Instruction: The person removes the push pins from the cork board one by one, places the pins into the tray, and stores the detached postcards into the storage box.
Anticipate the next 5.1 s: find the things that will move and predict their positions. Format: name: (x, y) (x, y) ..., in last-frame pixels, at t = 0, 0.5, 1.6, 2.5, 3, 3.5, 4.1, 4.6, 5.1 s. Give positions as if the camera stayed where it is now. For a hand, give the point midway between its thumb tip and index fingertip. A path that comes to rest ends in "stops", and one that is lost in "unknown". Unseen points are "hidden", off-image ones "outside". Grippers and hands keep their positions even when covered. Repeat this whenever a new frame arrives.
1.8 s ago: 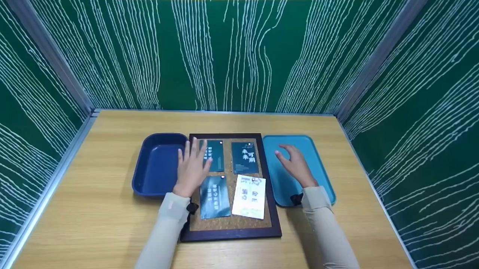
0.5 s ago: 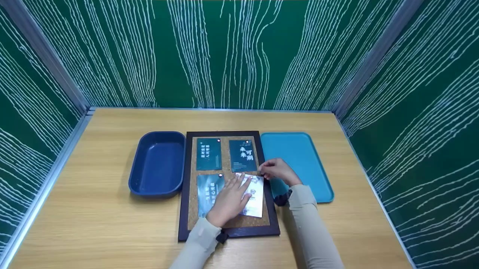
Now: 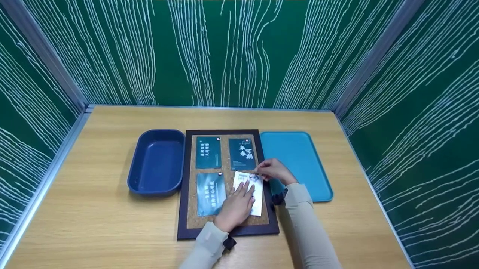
left hand: (264, 191) (262, 194) (259, 198) stops
right hand: (265, 169) (264, 172) (261, 175) stops

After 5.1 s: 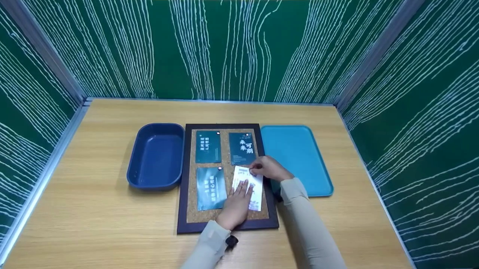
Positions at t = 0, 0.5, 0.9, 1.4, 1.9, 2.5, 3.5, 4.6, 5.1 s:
small metal push pin: (251, 171) (251, 169) (253, 168) (256, 165) (266, 159) (275, 154) (286, 152) (279, 149) (279, 149)
right hand: (259, 169) (260, 167) (262, 166) (266, 162) (275, 157) (284, 152) (294, 150) stops

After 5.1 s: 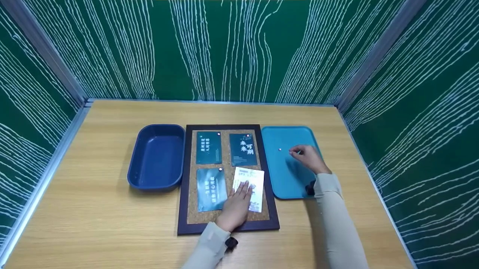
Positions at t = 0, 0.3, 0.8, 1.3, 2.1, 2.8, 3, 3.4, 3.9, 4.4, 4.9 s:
right hand: (299, 151) (299, 152) (296, 157) (289, 161) (276, 174) (275, 178) stops

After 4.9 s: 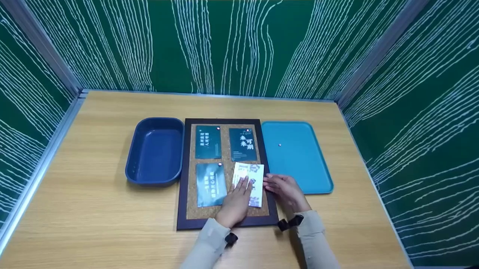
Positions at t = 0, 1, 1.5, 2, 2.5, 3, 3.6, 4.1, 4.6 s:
left hand: (258, 190) (258, 189) (260, 189) (262, 187) (245, 167) (196, 145) (147, 145) (133, 151) (136, 155)

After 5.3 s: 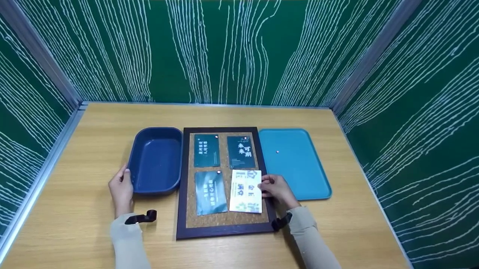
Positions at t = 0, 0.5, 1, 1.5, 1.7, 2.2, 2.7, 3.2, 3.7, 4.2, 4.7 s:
white patterned postcard: (246, 191) (245, 189) (241, 178) (229, 166) (222, 160) (204, 153) (190, 149) (179, 150) (168, 152) (164, 155) (164, 155)
right hand: (268, 182) (267, 179) (264, 168) (252, 155) (247, 150) (228, 142) (215, 139) (203, 140) (193, 143) stops

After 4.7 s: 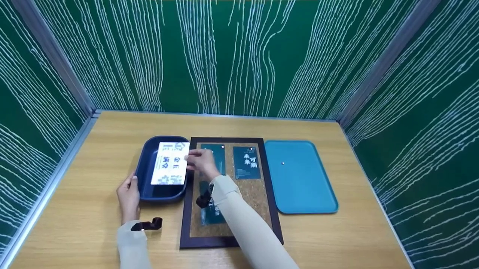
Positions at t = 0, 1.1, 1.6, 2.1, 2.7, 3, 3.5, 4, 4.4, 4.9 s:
left hand: (143, 171) (144, 172) (145, 171) (144, 171) (143, 171) (143, 171) (143, 169) (173, 164) (211, 177) (226, 189)
right hand: (196, 153) (193, 151) (192, 152) (192, 156) (199, 153) (203, 151) (212, 151) (225, 152) (233, 157) (240, 164)

